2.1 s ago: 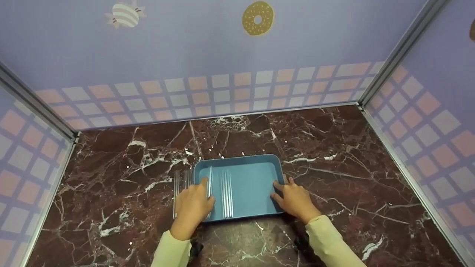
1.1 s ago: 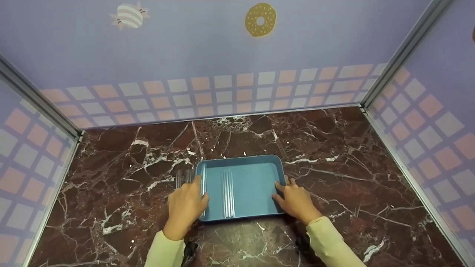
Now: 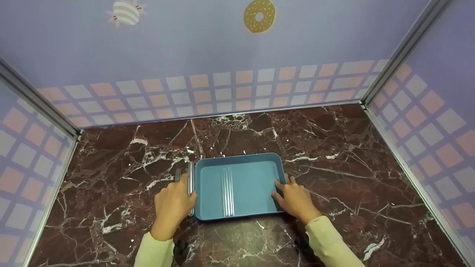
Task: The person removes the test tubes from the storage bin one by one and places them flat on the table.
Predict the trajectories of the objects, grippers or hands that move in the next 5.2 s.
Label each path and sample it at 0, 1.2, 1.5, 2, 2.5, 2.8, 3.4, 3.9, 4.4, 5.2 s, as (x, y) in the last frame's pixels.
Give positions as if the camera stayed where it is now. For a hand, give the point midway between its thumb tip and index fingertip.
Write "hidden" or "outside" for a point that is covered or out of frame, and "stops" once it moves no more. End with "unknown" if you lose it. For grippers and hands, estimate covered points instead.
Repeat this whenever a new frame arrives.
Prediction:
clear glass test tube: (191, 188) (182, 189) (180, 191) stops
left hand: (188, 181) (180, 182) stops

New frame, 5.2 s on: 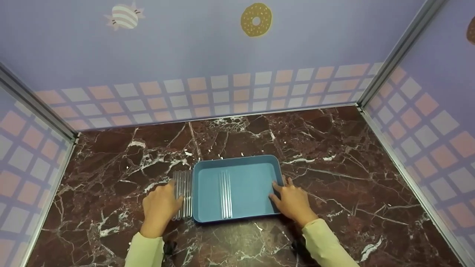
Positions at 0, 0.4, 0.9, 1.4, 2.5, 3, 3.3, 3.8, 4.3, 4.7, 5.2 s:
left hand: (176, 186) (180, 185) (182, 185) (186, 184) (204, 182) (216, 184) (221, 186) (226, 193) stops

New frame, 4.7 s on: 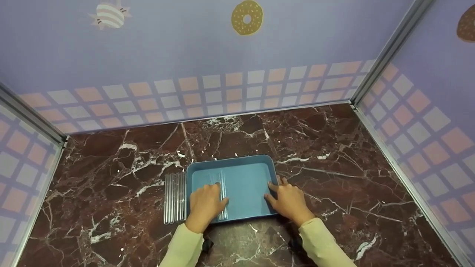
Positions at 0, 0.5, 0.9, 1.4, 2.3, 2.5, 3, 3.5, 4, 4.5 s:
clear glass test tube: (219, 196) (218, 196) (217, 196) (215, 194) (218, 190) (217, 190) (215, 191) (215, 190) (212, 191) (210, 190)
clear glass test tube: (223, 195) (223, 195) (223, 195) (224, 193) (220, 192) (219, 192) (216, 193) (216, 194) stops
left hand: (221, 196) (220, 195) (221, 194) (219, 193) (215, 192) (213, 192) (211, 192) (210, 192) (207, 193) (205, 192)

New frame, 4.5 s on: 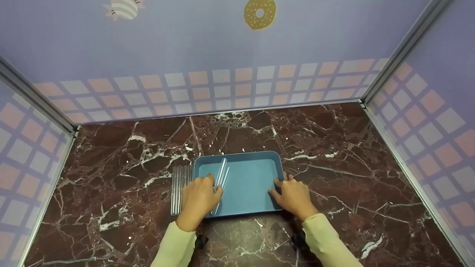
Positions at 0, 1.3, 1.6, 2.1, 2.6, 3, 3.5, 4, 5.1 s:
clear glass test tube: (217, 183) (213, 181) (212, 181) (209, 182) (203, 183) (199, 185) (195, 184) (194, 183) (189, 185)
left hand: (212, 185) (209, 184) (208, 184) (203, 185) (199, 186) (195, 187) (191, 187) (189, 187) (184, 189)

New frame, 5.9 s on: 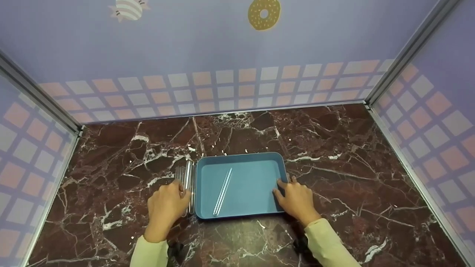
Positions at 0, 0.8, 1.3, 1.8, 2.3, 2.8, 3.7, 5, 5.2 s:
clear glass test tube: (187, 187) (181, 187) (177, 186) (175, 187) (174, 188) (172, 188) stops
left hand: (181, 190) (176, 190) (173, 190) (171, 191) (170, 190) stops

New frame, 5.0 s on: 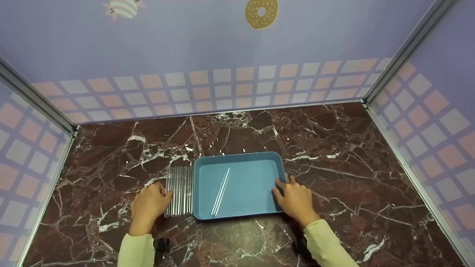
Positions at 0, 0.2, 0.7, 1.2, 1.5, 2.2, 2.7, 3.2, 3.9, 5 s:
left hand: (164, 192) (164, 192) (164, 192) (164, 192) (163, 193) (170, 190) (179, 187) (189, 184) (201, 186) (212, 192)

